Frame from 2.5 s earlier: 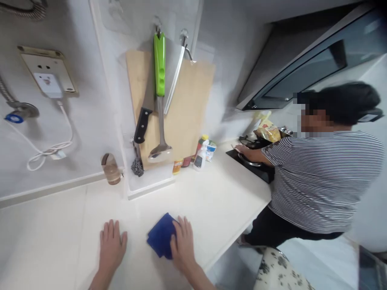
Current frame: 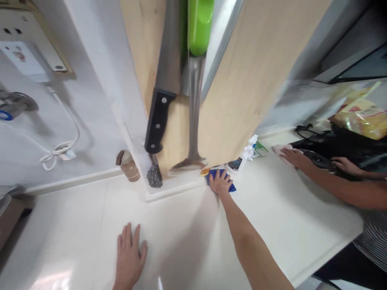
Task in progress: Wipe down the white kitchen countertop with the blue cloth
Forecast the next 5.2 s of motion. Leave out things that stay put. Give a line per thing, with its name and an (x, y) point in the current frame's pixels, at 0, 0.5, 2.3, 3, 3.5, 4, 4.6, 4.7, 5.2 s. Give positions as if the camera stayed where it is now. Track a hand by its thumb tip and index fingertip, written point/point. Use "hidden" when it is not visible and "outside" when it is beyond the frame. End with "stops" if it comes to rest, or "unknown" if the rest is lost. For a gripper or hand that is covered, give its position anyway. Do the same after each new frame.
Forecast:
blue cleaning cloth: (220, 180) (217, 222) outside outside outside outside outside outside outside
left hand: (143, 243)/(139, 226) (144, 242)/(139, 226) outside outside outside unknown
right hand: (211, 175)/(218, 170) (206, 222)/(213, 208) outside/(216, 263) outside outside outside outside outside outside

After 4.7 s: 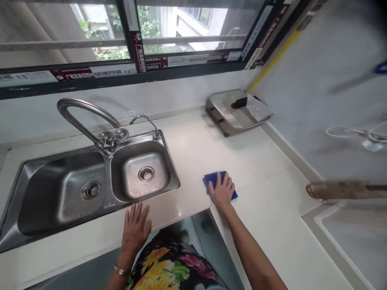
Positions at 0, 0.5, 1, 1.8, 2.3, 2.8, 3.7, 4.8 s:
blue cleaning cloth: (220, 186) (193, 178) (230, 196) outside outside outside outside outside
left hand: (148, 221)/(149, 206) (147, 223)/(148, 207) (167, 213)/(169, 199) (267, 214)/(266, 201) unknown
right hand: (211, 183)/(219, 173) (183, 179)/(190, 166) (220, 197)/(229, 185) outside outside outside outside outside

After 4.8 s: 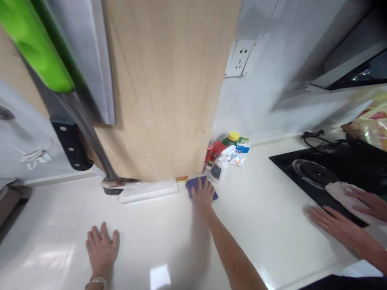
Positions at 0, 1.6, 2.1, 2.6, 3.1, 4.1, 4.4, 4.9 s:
blue cleaning cloth: (201, 189) (185, 223) (104, 251) outside outside outside (146, 265) (153, 263)
right hand: (194, 187)/(201, 178) (176, 216)/(187, 207) (90, 262)/(98, 237) outside outside outside (134, 271)/(139, 247) (200, 265)/(206, 248)

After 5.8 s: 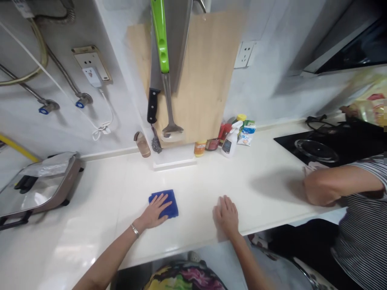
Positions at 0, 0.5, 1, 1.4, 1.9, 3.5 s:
blue cleaning cloth: (164, 205) (168, 196) (189, 174) (195, 174) (165, 183) (144, 167)
left hand: (167, 215)/(172, 202) (178, 203)/(175, 187) (200, 181)/(196, 168) (206, 181)/(202, 168) (175, 188)/(172, 175) (151, 167)/(152, 161)
right hand: (219, 208)/(222, 198) (232, 205)/(237, 197) stops

